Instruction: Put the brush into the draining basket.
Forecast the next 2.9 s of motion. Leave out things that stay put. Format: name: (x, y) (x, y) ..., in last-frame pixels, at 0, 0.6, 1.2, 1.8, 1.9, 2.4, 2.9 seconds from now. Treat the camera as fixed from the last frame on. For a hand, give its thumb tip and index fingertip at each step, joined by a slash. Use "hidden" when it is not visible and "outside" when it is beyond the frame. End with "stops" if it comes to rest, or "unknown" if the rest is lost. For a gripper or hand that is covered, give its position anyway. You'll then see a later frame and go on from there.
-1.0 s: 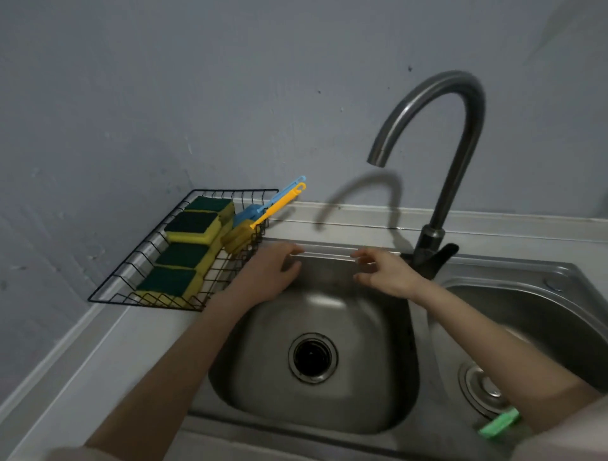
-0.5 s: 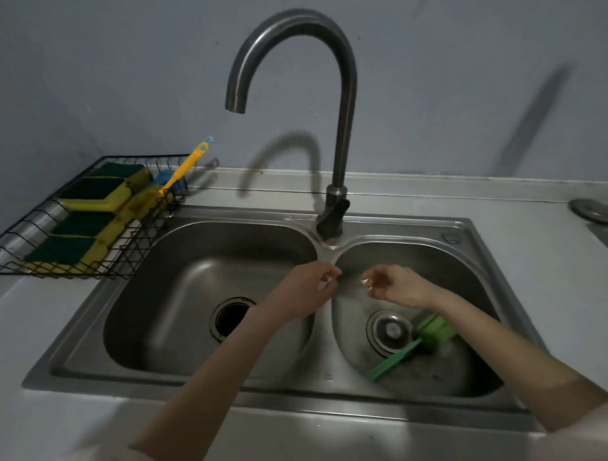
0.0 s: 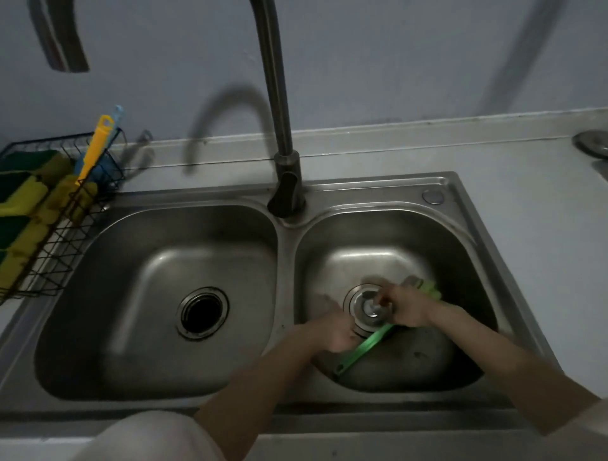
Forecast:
green sponge bottle brush: (388, 327) (382, 298) (289, 260) (28, 276) outside outside (20, 158)
left hand: (355, 336)/(345, 340) (351, 313)/(348, 314) (214, 248)/(221, 242) outside outside outside (5, 211)/(8, 184)
right hand: (384, 315)/(369, 299) (379, 292)/(371, 284) (286, 258)/(281, 247) (30, 274)/(34, 259) outside outside outside

